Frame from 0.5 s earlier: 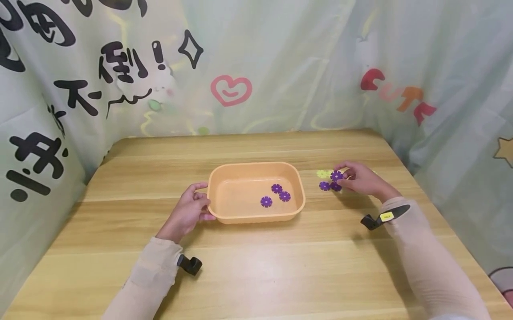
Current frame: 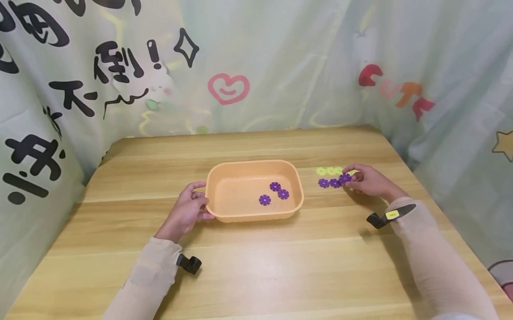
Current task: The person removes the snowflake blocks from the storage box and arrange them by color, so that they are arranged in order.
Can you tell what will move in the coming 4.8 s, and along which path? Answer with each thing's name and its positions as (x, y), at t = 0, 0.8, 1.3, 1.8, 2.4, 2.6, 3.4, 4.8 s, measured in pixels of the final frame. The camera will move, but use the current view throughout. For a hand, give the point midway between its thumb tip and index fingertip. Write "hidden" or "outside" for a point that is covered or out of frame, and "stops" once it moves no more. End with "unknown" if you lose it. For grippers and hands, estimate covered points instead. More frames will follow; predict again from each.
purple snowflake block: (275, 187) (275, 187) (275, 187) (275, 187) (275, 187) (275, 187) (267, 188) (253, 190)
right hand: (351, 180) (350, 185) (347, 183) (321, 174) (287, 172) (278, 176) (271, 189) (260, 194)

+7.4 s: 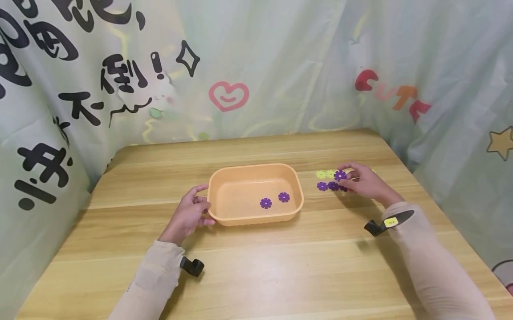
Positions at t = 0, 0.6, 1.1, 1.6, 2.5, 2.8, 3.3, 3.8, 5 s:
purple snowflake block: (340, 176) (356, 183) (356, 185) (355, 185) hidden hidden hidden hidden (354, 186)
purple snowflake block: (266, 203) (266, 203) (266, 203) (266, 203) (266, 203) (266, 203) (266, 203) (266, 203) (256, 196)
right hand: (344, 177) (361, 185) (361, 187) (360, 187) (349, 179) (334, 177) (304, 178) (278, 186) (257, 197)

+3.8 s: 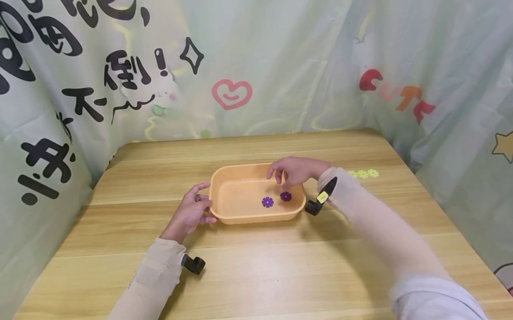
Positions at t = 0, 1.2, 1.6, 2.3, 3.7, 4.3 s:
purple snowflake block: (268, 202) (258, 195) (258, 194) (259, 187) (280, 171) (304, 167)
right hand: (280, 186) (259, 196) (263, 197) (265, 193) (280, 176) (305, 171)

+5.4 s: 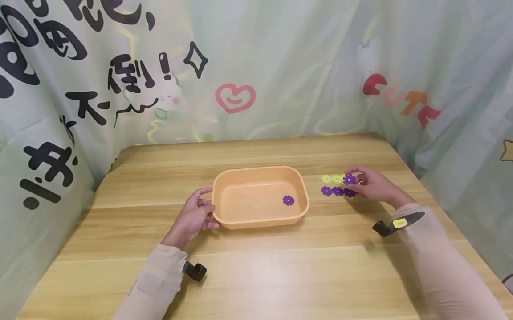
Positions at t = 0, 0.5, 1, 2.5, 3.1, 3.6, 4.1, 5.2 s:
purple snowflake block: (350, 180) (365, 183) (374, 188) (372, 190) hidden hidden hidden (372, 191)
right hand: (352, 181) (369, 186) (377, 190) (375, 193) (355, 181) (327, 176) (303, 181) (288, 200)

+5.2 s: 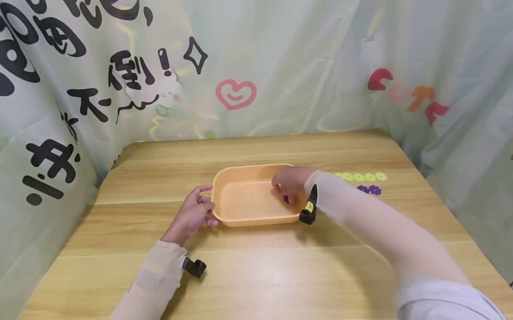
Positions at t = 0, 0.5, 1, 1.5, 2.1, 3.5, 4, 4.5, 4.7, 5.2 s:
purple snowflake block: (287, 198) (285, 199) (267, 197) (264, 195) (266, 192) (289, 177) (310, 171) (332, 173) (339, 175) (362, 180)
right hand: (289, 198) (294, 196) (274, 195) (268, 197) (273, 195) (291, 180) (312, 175) (334, 176) (342, 177) (367, 182)

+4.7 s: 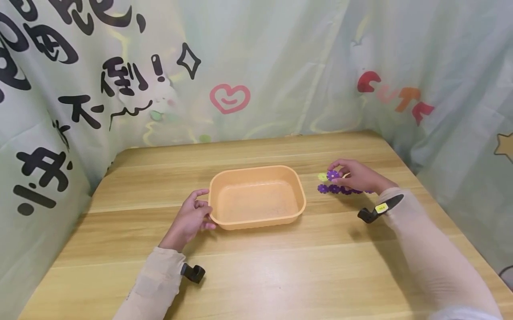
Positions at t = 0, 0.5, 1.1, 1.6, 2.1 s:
purple snowflake block: (333, 175) (356, 179) (379, 184) (379, 185) hidden
right hand: (336, 177) (360, 181) (383, 186) (383, 187) unknown

